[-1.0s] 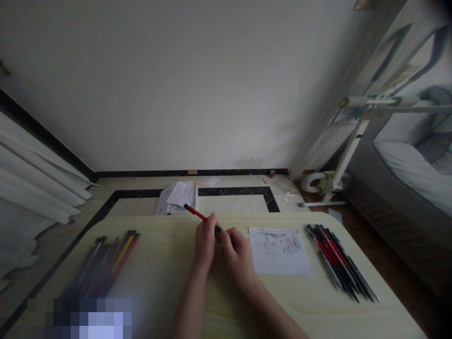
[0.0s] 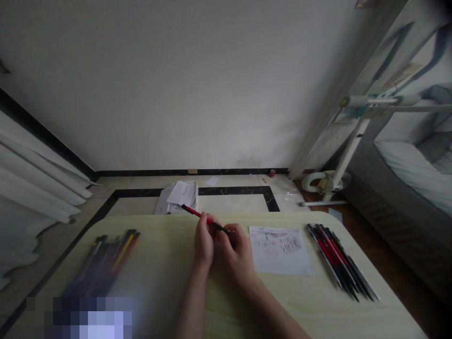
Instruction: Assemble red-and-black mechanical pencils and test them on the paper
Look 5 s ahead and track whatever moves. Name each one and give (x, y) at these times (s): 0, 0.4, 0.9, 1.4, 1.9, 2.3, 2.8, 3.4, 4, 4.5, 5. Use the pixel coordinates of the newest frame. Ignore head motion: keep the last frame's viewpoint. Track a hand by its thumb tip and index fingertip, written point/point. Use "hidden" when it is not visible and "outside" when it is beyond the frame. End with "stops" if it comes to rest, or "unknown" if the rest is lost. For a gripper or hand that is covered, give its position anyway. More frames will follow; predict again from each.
red mechanical pencil barrel: (200, 216) (202, 215) (207, 210) (208, 210) (207, 210) (208, 211) (208, 211) (210, 213) (219, 223) (225, 222) (233, 246)
black pencil grip and tip: (222, 229) (218, 227) (221, 226) (221, 227) (222, 228) (224, 228) (224, 226) (228, 226) (248, 229) (255, 227) (252, 218)
left hand: (206, 213)/(213, 226) (209, 213)/(215, 226) (211, 213)/(217, 218) (213, 214)/(217, 219) (213, 213)/(217, 214) (215, 213)/(216, 212) (216, 214)/(216, 213) (217, 216)/(216, 214) (227, 224)/(228, 223) (218, 217)/(223, 219) (239, 239)/(241, 237)
right hand: (222, 233)/(222, 233) (224, 233)/(222, 245) (225, 232)/(222, 245) (224, 233)/(223, 244) (223, 234)/(223, 241) (222, 233)/(224, 239) (226, 232)/(226, 236) (229, 231)/(231, 229) (234, 228)/(232, 223) (242, 223)/(241, 225) (243, 223)/(240, 224)

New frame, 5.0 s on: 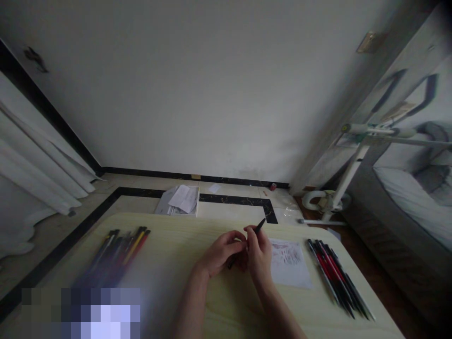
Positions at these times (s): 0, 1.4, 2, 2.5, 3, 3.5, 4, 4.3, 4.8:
red mechanical pencil barrel: (240, 250) (234, 254) (234, 256) (234, 256) (233, 257) (232, 259) (231, 258) (231, 260) (226, 253)
left hand: (247, 244)/(248, 243) (243, 236)/(244, 242) (245, 236)/(247, 243) (246, 237)/(247, 243) (245, 237)/(248, 242) (246, 236)/(247, 244) (246, 238)/(248, 245) (246, 239)/(248, 248) (234, 229)/(242, 234)
right hand: (250, 230)/(247, 231) (258, 225)/(253, 222) (258, 225)/(253, 221) (258, 224)/(253, 221) (259, 224)/(253, 220) (257, 224)/(252, 220) (257, 224)/(252, 221) (263, 222)/(259, 219) (261, 222)/(258, 220)

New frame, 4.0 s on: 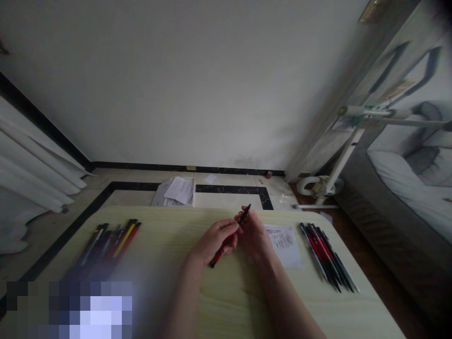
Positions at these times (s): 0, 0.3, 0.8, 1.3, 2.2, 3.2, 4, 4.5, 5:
red mechanical pencil barrel: (223, 247) (223, 249) (217, 242) (219, 240) (221, 241) (215, 243) (226, 257) stops
black pencil grip and tip: (244, 215) (251, 212) (248, 214) (264, 235) (280, 238) (271, 239) stops
left hand: (238, 226)/(240, 233) (238, 227)/(240, 235) (226, 218)/(234, 223) (226, 215)/(232, 220) (226, 217)/(234, 222) (218, 214)/(222, 220) (240, 235)/(240, 249) (237, 244)/(244, 248) (238, 241)/(243, 246)
right hand: (249, 212)/(244, 209) (255, 210)/(252, 207) (253, 210)/(250, 208) (260, 229)/(266, 231) (278, 238)/(284, 243) (230, 252)/(225, 252) (248, 236)/(245, 233) (248, 234)/(246, 237) (247, 235)/(245, 239)

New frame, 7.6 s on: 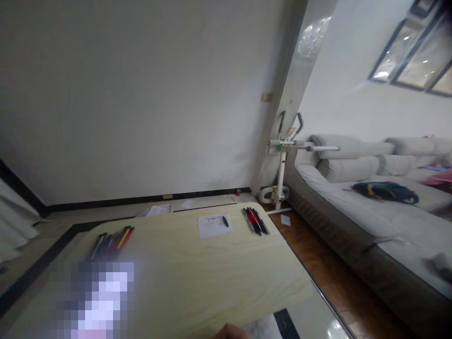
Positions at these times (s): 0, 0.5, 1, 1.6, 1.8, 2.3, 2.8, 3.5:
red mechanical pencil barrel: hidden (209, 299) (201, 264) (190, 227) (193, 225) (188, 224) (183, 225) (190, 230)
black pencil grip and tip: (225, 221) (225, 221) (225, 221) (225, 221) (225, 221) (210, 228) (204, 231) (201, 226)
scribbled white paper: (215, 225) (215, 225) (215, 225) (215, 225) (216, 228) (201, 236) (195, 238) (196, 237)

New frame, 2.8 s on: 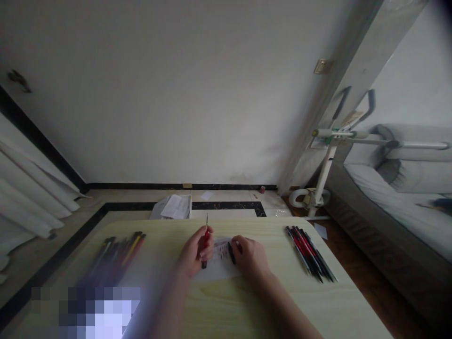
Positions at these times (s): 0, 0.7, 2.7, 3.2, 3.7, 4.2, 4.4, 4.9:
red mechanical pencil barrel: (205, 246) (215, 258) (213, 255) (214, 257) (213, 259) (193, 252) (189, 250) (181, 250)
left hand: (207, 229)/(211, 233) (222, 240)/(226, 251) (219, 239)/(223, 248) (222, 239)/(223, 255) (220, 242)/(223, 255) (196, 233)/(198, 243) (192, 233)/(194, 240) (185, 232)/(184, 240)
right hand: (236, 244)/(233, 243) (238, 238)/(234, 234) outside (228, 236)/(228, 236) (236, 225)/(235, 228) (236, 242)/(236, 241) (243, 235)/(243, 236) (246, 234)/(246, 235)

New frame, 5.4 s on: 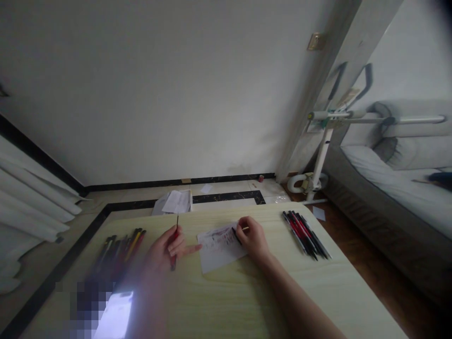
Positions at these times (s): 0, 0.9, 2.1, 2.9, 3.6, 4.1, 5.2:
red mechanical pencil barrel: (175, 247) (185, 247) (191, 240) stops
left hand: (181, 230)/(180, 234) (188, 228)/(191, 234) (194, 224)/(198, 229) (196, 225)/(199, 231) (195, 225)/(192, 235) stops

